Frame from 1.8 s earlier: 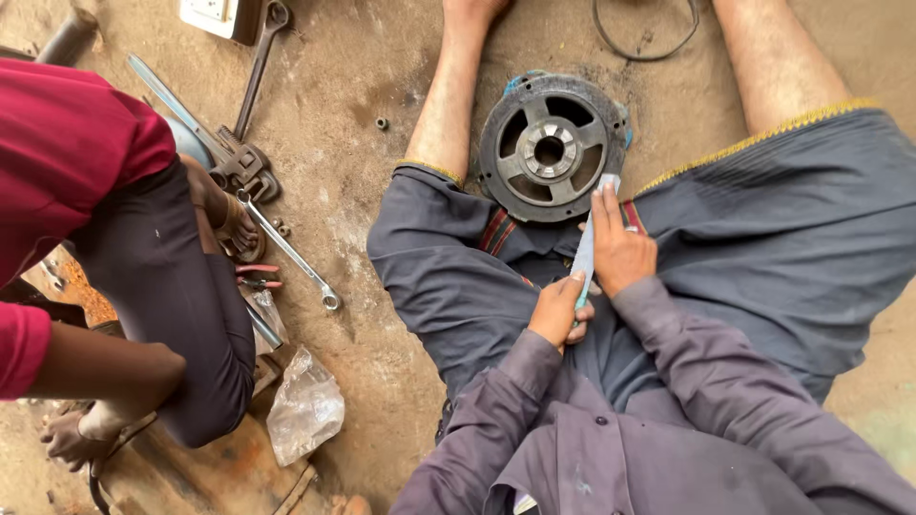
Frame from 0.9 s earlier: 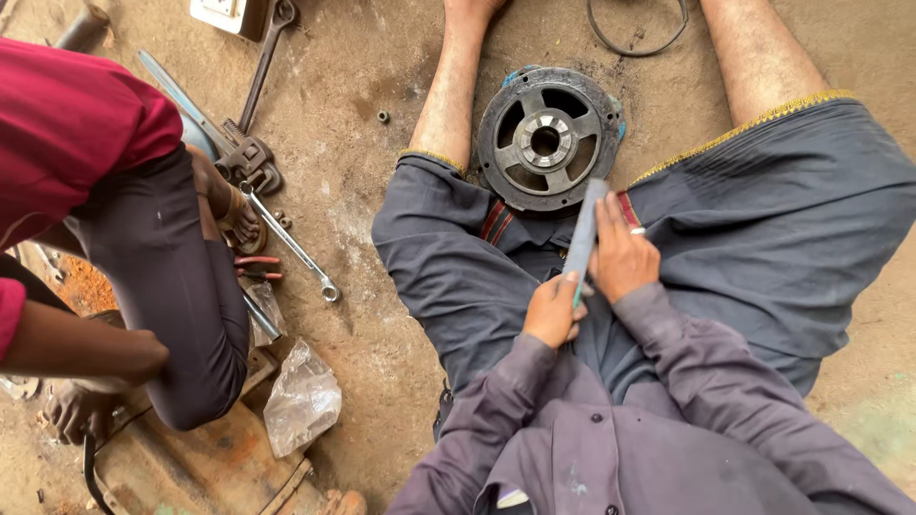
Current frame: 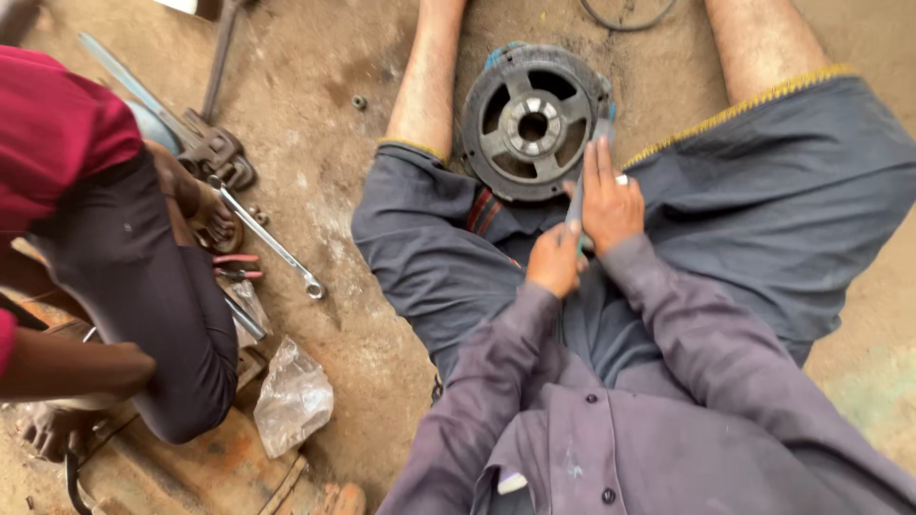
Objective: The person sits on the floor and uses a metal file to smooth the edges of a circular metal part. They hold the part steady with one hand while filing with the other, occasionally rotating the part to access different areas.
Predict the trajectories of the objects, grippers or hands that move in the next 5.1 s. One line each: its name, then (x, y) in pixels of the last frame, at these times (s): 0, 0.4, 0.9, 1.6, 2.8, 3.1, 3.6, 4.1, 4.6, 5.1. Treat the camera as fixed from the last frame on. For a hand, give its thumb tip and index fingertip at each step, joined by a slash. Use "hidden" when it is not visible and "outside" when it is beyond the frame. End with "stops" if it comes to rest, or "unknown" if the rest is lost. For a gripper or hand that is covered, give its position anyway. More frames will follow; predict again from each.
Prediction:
flat metal file with green handle: (584, 192) (590, 211) (586, 229) (591, 214) (593, 213) (592, 211) (593, 187) (603, 207) (600, 199) (592, 237)
left hand: (572, 230)/(586, 252) (588, 239)/(598, 258) (586, 248)/(599, 267) (589, 234)/(604, 250) (595, 229)/(611, 243) (593, 223)/(609, 237) (595, 219)/(609, 232) (608, 229)/(622, 241) (600, 224)/(614, 236) (598, 255)/(611, 268)
right hand: (567, 193)/(591, 152) (576, 200)/(596, 158) (588, 204)/(588, 169) (598, 189)/(589, 155) (605, 184)/(593, 151) (606, 182)/(592, 147) (604, 177)/(591, 145) (617, 182)/(602, 149) (609, 178)/(593, 145) (607, 205)/(590, 171)

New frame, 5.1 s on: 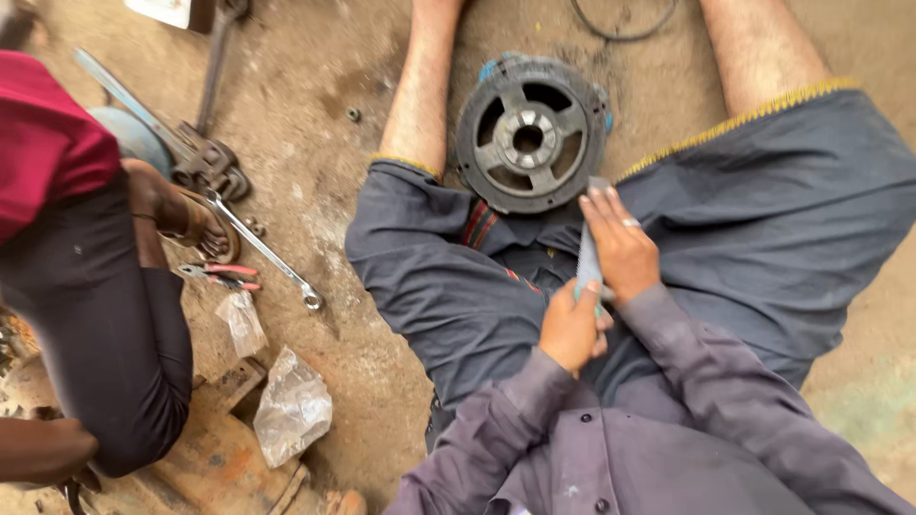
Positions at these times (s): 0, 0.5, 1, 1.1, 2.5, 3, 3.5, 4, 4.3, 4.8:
flat metal file with green handle: (590, 248) (591, 206) (596, 205) (603, 167) (590, 212) (594, 214) (594, 219) (597, 189) (613, 234) (584, 239)
left hand: (596, 266)/(610, 279) (591, 258)/(606, 270) (608, 222)/(617, 237) (620, 209)/(626, 225) (589, 250)/(604, 266) (599, 247)/(613, 259) (595, 249)/(610, 267) (602, 219)/(618, 236) (616, 268)/(632, 281) (583, 284)/(598, 300)
right hand: (605, 215)/(588, 181) (598, 206)/(583, 172) (610, 166)/(594, 133) (620, 153)/(605, 117) (599, 191)/(596, 159) (608, 192)/(601, 156) (605, 195)/(602, 159) (610, 166)/(603, 124) (622, 203)/(612, 176) (591, 221)/(583, 192)

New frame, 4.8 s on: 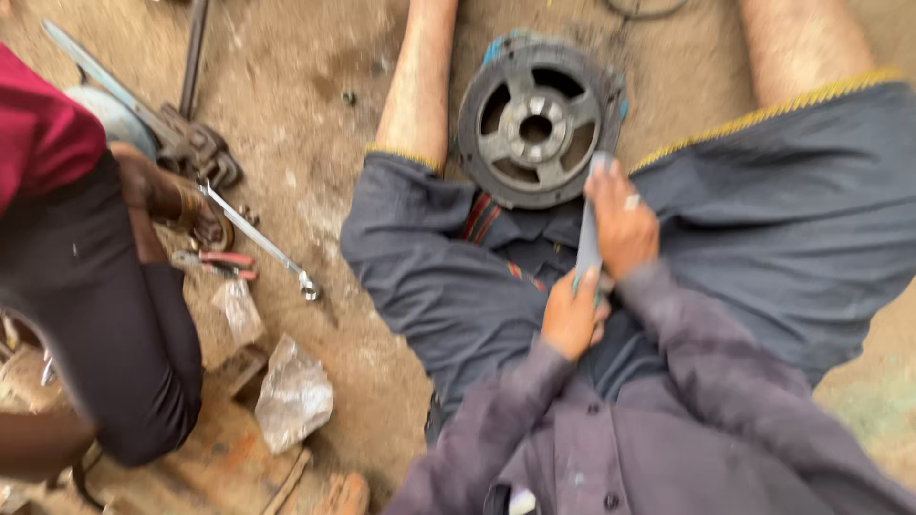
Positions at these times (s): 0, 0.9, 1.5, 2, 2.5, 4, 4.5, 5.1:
flat metal file with green handle: (591, 233) (600, 210) (610, 232) (594, 221) (604, 201) (609, 198) (614, 238) (612, 160)
left hand: (588, 280)/(603, 296) (601, 245)/(617, 261) (607, 264)/(623, 280) (589, 263)/(607, 281) (598, 230)/(619, 246) (616, 243)/(635, 262) (618, 261)/(636, 283) (615, 223)/(632, 240)
right hand: (599, 214)/(592, 185) (614, 175)/(610, 136) (615, 196)/(619, 165) (604, 204)/(596, 180) (616, 165)/(610, 130) (607, 178)/(614, 141) (605, 189)/(608, 157) (606, 164)/(615, 122)

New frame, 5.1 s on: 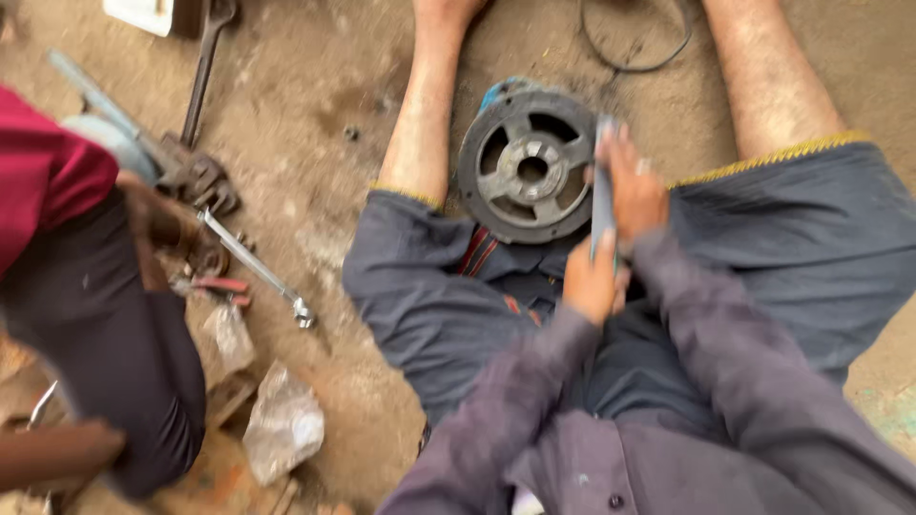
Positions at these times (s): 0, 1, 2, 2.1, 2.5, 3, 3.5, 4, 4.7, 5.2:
flat metal file with green handle: (603, 197) (621, 207) (597, 259) (602, 230) (615, 224) (484, 193) (490, 215) (497, 204) (474, 213) (592, 178)
left hand: (606, 258)/(623, 275) (617, 245)/(634, 260) (599, 286)/(614, 307) (598, 290)/(613, 312) (613, 261)/(630, 279) (509, 242)/(517, 238) (507, 245)/(530, 248) (512, 227)/(542, 230) (501, 243)/(514, 239) (580, 226)/(571, 224)
right hand: (597, 201)/(606, 162) (618, 188)/(621, 154) (597, 218)/(606, 180) (598, 227)/(607, 186) (611, 204)/(619, 155) (510, 183)/(495, 121) (539, 229)/(490, 203) (604, 225)/(525, 224) (546, 144)/(532, 108) (572, 181)/(579, 134)

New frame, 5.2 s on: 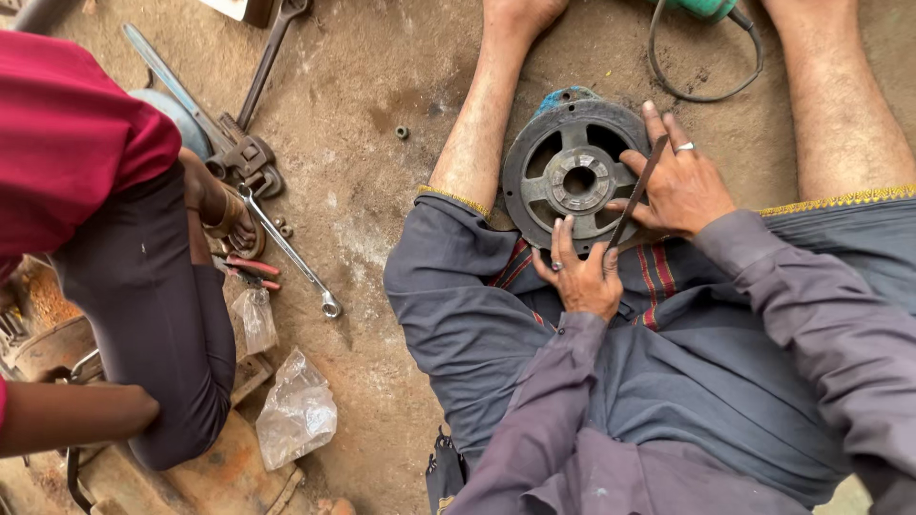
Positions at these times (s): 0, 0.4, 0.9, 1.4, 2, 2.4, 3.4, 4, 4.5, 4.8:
flat metal file with green handle: (634, 202) (634, 180) (562, 223) (497, 255) (489, 246) (511, 229) (579, 249) (601, 254) (596, 281) (606, 259)
circular spoked metal part: (580, 179) (601, 185) (594, 181) (599, 180) (567, 193) stops
left hand: (616, 249)/(607, 246) (612, 236)/(604, 233) (552, 278)/(558, 276) (505, 299)/(525, 300) (499, 292)/(522, 292) (517, 277)/(535, 280) (566, 282)/(566, 286) (586, 287)/(596, 309) (590, 298)/(600, 321) (595, 285)/(607, 304)
right hand: (614, 203)/(627, 156) (625, 223)/(652, 172) (620, 234)/(667, 181) (668, 162)/(711, 157) (569, 269)/(603, 226) (560, 286)/(563, 268) (562, 301)/(569, 293) (591, 260)/(629, 225) (612, 275)/(619, 221) (623, 252)/(621, 203)

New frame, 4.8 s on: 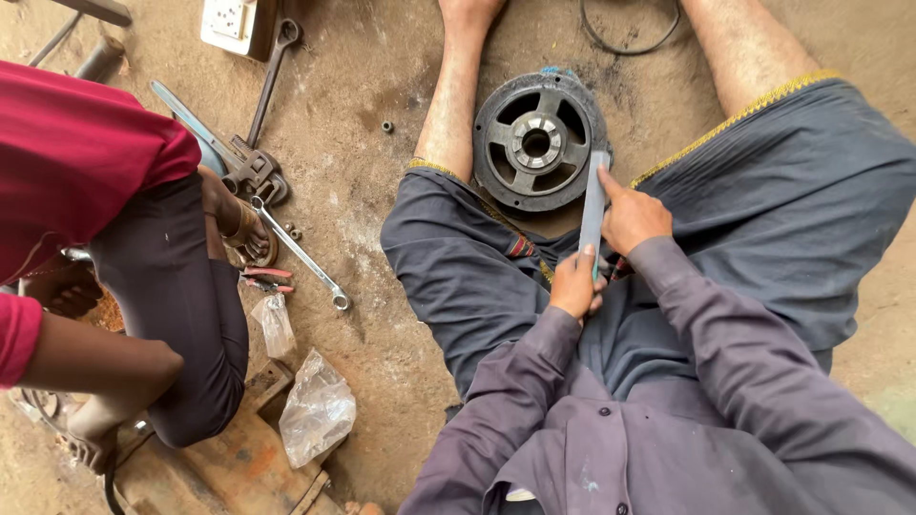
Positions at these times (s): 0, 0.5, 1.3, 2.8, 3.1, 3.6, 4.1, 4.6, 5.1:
flat metal file with green handle: (593, 219) (598, 222) (597, 210) (595, 230) (601, 226) (597, 256) (598, 232) stops
left hand: (587, 244)/(602, 262) (595, 258)/(615, 271) (599, 238)/(617, 246) (590, 258)/(607, 274) (592, 262)/(609, 281) (592, 280)/(612, 295) (592, 270)/(611, 285) (595, 258)/(613, 275) (596, 269)/(614, 287)
right hand: (608, 210)/(597, 166) (585, 180)/(604, 161) (603, 157)/(610, 142) (602, 174)/(579, 191) (657, 173)/(589, 176) (596, 203)/(599, 212) (603, 176)/(603, 190) stops

